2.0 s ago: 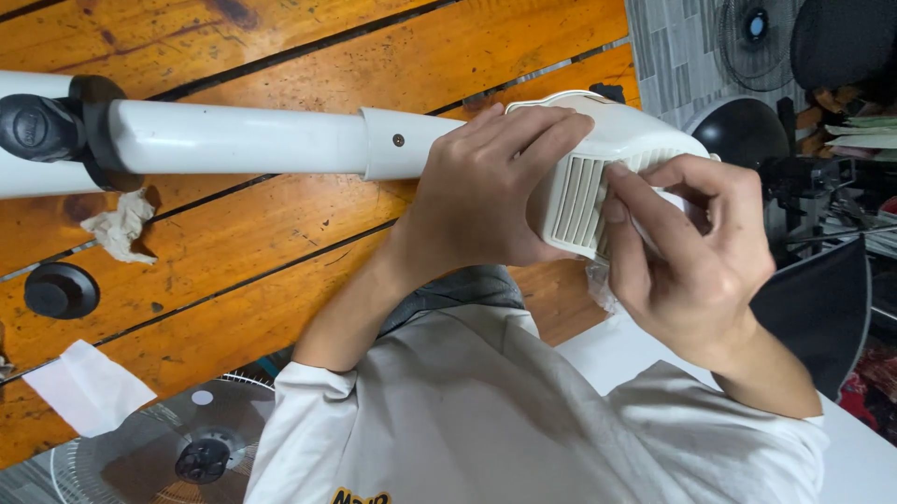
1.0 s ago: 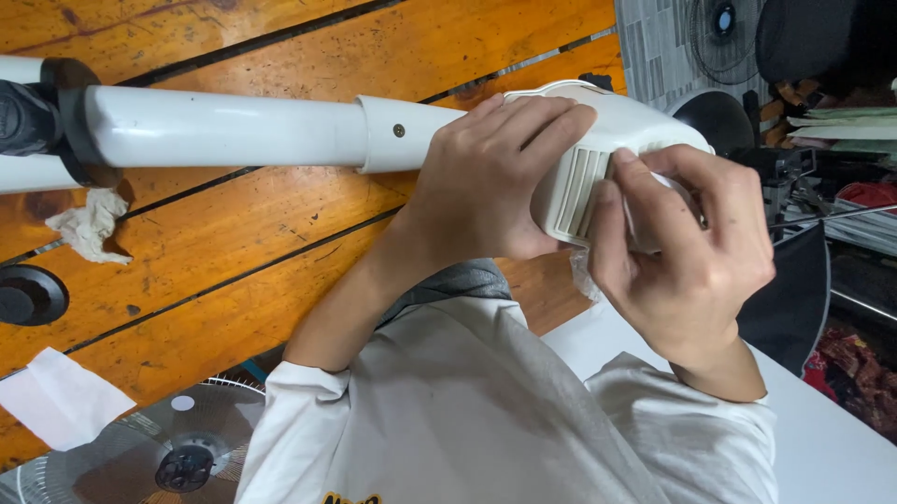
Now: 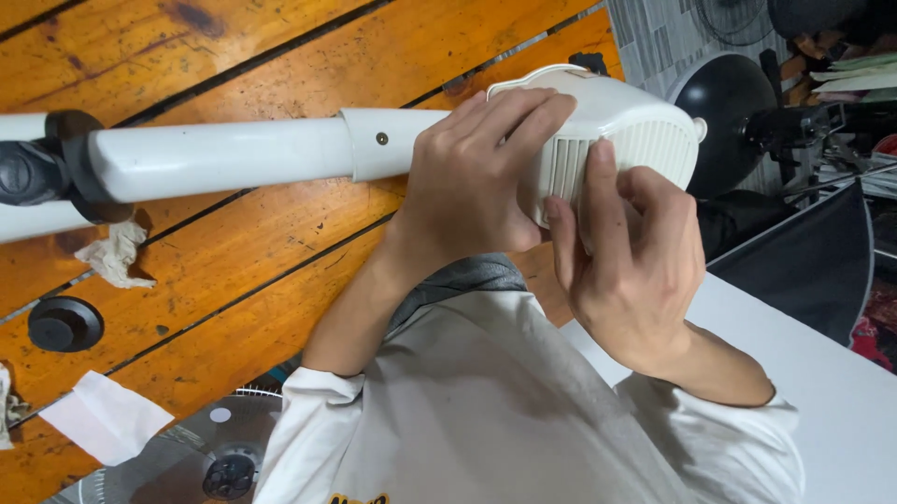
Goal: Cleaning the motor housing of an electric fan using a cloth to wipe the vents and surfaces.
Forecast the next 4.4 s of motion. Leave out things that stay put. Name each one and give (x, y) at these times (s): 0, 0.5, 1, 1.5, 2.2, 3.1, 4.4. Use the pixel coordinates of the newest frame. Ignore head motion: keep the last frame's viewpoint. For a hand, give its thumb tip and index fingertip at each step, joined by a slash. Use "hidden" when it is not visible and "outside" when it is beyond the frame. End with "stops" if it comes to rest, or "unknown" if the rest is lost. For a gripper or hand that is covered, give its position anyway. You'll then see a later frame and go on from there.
small white cleaning cloth: (629, 224) (625, 209) (619, 194) (614, 178) (636, 197) (712, 180) (636, 184)
white pedestal fan body with vented motor housing: (367, 144) (366, 143) (384, 150) (391, 146) (408, 143) (397, 152) (388, 143)
left hand: (550, 188)/(570, 106) (561, 199)/(576, 102) (561, 200)/(578, 109) (577, 204)/(579, 101) (558, 167)/(561, 170) (581, 270)/(608, 117) (577, 236)/(610, 109)
right hand: (563, 187)/(599, 144) (580, 199)/(600, 163) (589, 201)/(597, 148) (650, 213)/(638, 176) (593, 170)/(585, 150) (657, 147)/(685, 152) (621, 159)/(627, 154)

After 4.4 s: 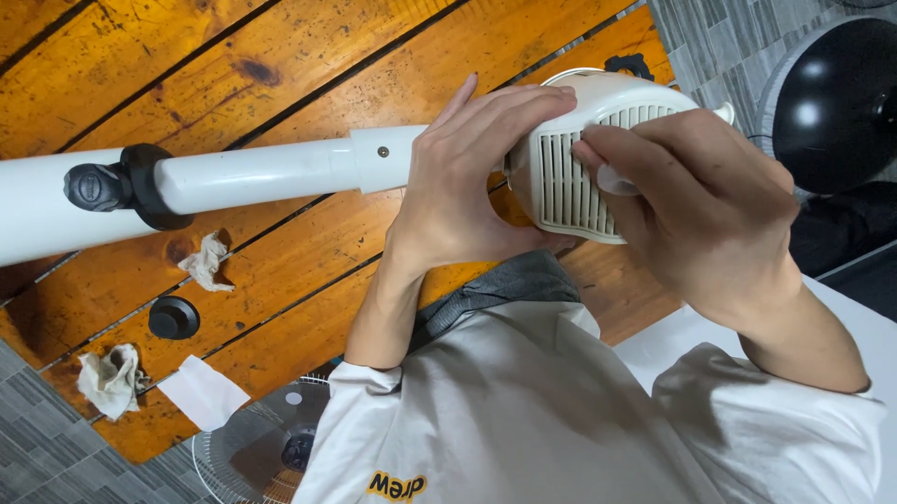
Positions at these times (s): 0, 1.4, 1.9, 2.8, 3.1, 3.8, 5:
small white cleaning cloth: (615, 179) (640, 210) (608, 206) (670, 211) (668, 210) (646, 208) (603, 210)
white pedestal fan body with vented motor housing: (370, 158) (369, 159) (392, 158) (370, 168) (373, 168) (380, 167) (373, 167)
left hand: (569, 236)/(569, 108) (570, 234)/(563, 113) (535, 212)/(540, 177) (569, 252)/(568, 126) (588, 258)/(575, 129) (595, 261)/(577, 132) (544, 181)/(543, 179)
right hand: (602, 156)/(598, 150) (586, 206)/(577, 182) (582, 210)/(565, 167) (653, 176)/(644, 163) (645, 174)/(647, 162) (625, 177)/(609, 143) (590, 190)/(558, 165)

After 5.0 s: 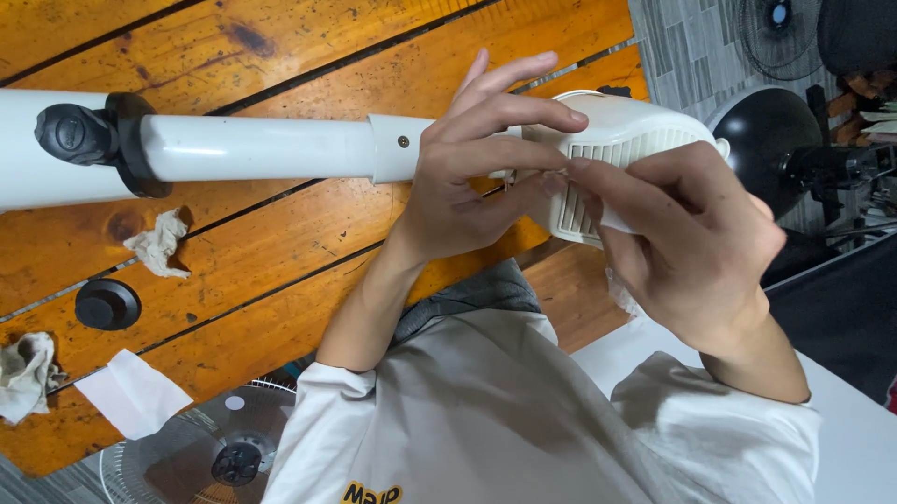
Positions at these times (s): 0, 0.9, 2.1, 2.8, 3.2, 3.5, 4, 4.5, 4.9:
small white cleaning cloth: (617, 217) (621, 209) (677, 198) (649, 202) (633, 216) (653, 208) (643, 215) (635, 208) (620, 207)
left hand: (560, 184)/(566, 181) (562, 183)/(558, 183) (563, 186)/(564, 158) (591, 273)/(592, 144) (594, 271)/(593, 145) (593, 270)/(600, 148) (599, 274)/(612, 158) (606, 263)/(611, 155) (602, 258)/(600, 139)
right hand: (601, 198)/(582, 170) (585, 181)/(586, 171) (646, 149)/(666, 160) (622, 154)/(637, 155) (616, 179)/(615, 159) (623, 164)/(635, 161) (616, 175)/(628, 152) (625, 198)/(619, 171) (617, 208)/(608, 165)

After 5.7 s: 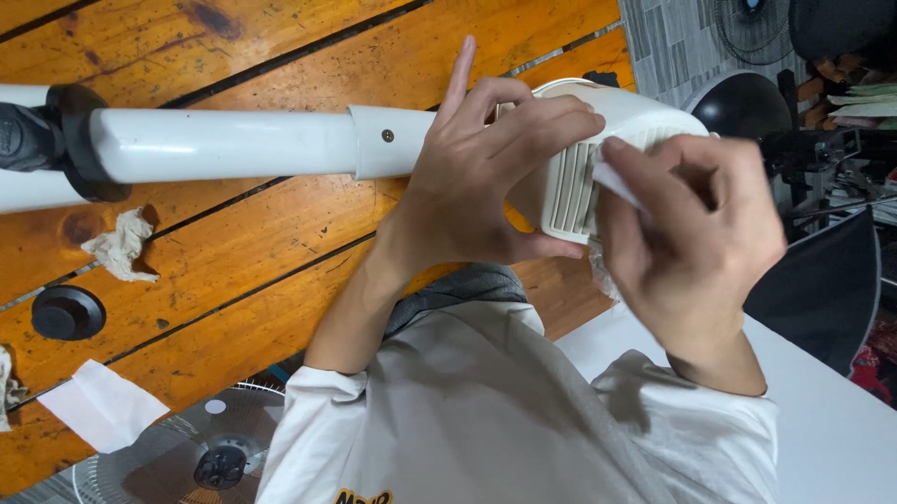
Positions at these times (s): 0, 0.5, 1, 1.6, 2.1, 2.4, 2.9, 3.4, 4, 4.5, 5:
small white cleaning cloth: (614, 183) (589, 211) (593, 235) (658, 214) (884, 172) (799, 224) (734, 233) (699, 222) (658, 235) (642, 202) (698, 264)
white pedestal fan body with vented motor housing: (373, 141) (372, 144) (376, 142) (443, 141) (406, 148) (403, 138) (399, 136) (388, 134) (382, 137) (395, 145) (400, 159)
left hand: (598, 254)/(597, 131) (576, 233)/(591, 141) (583, 239)/(590, 144) (616, 261)/(593, 183) (577, 194)/(551, 173) (576, 251)/(602, 150) (573, 234)/(596, 136) (575, 239)/(602, 134) (590, 228)/(606, 189) (557, 207)/(566, 189) (545, 295)/(599, 117)
right hand: (617, 174)/(616, 144) (568, 209)/(608, 172) (603, 241)/(606, 209) (656, 228)/(638, 188) (845, 181)/(883, 123) (747, 204)/(790, 191) (677, 214)/(701, 200) (657, 209)/(674, 183) (624, 226)/(626, 202) (621, 204)/(633, 199) (673, 250)/(692, 253)

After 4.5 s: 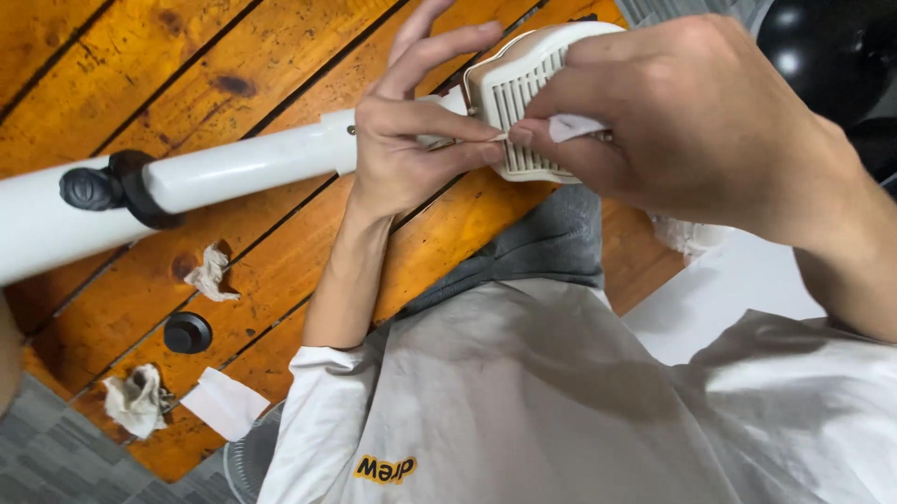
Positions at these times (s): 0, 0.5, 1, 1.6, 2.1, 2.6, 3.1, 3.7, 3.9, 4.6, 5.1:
small white cleaning cloth: (572, 129) (632, 171) (604, 203) (602, 180) (610, 166) (603, 173) (592, 206) (592, 172) (580, 153) (615, 208) (593, 234)
white pedestal fan body with vented motor housing: (339, 141) (337, 149) (340, 155) (353, 153) (354, 152) (353, 150) (351, 151) (351, 157) stops
left hand: (509, 160)/(500, 139) (523, 246)/(503, 65) (547, 210)/(532, 60) (557, 210)/(544, 60) (559, 207)/(545, 59) (559, 206)/(543, 57) (561, 198)/(537, 56) (563, 193)/(553, 126) (526, 154)/(522, 154) (517, 185)/(535, 150) (531, 187)/(535, 150)
right hand: (535, 135)/(548, 127) (606, 165)/(616, 161) (578, 173)/(597, 180) (581, 145)/(598, 151) (586, 124)/(604, 135) (582, 138)/(600, 146) (579, 176)/(597, 180) (576, 164)/(565, 154) (557, 149)/(549, 138) (629, 168)/(608, 161) (633, 150)/(631, 190)

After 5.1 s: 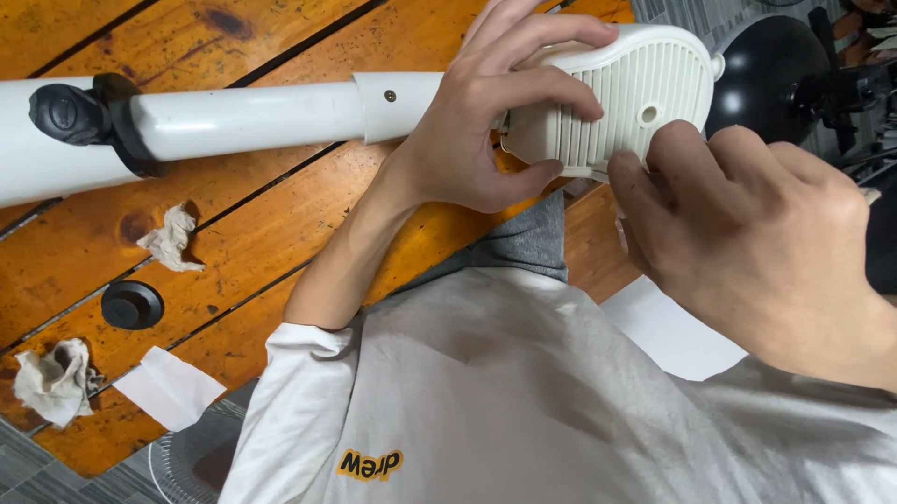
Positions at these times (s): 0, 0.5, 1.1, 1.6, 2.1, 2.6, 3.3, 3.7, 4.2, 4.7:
small white cleaning cloth: (621, 224) (622, 197) (624, 200) (623, 205) (632, 196) (633, 202) (612, 205) (620, 196) (616, 186) (638, 133)
left hand: (564, 170)/(587, 130) (564, 176)/(583, 126) (558, 171)/(581, 123) (576, 174)/(580, 123) (587, 160)/(580, 119) (586, 149)/(580, 121) (574, 161)/(572, 127) (572, 156)/(577, 119) (569, 189)/(602, 76) (578, 170)/(591, 28)
right hand: (673, 146)/(670, 184) (649, 163)/(622, 142) (602, 165)/(603, 146) (605, 173)/(601, 153) (593, 169)/(602, 160) (583, 189)/(579, 167) (587, 192)/(576, 179) (595, 183)/(585, 155) (612, 181)/(589, 162) (603, 176)/(584, 104)

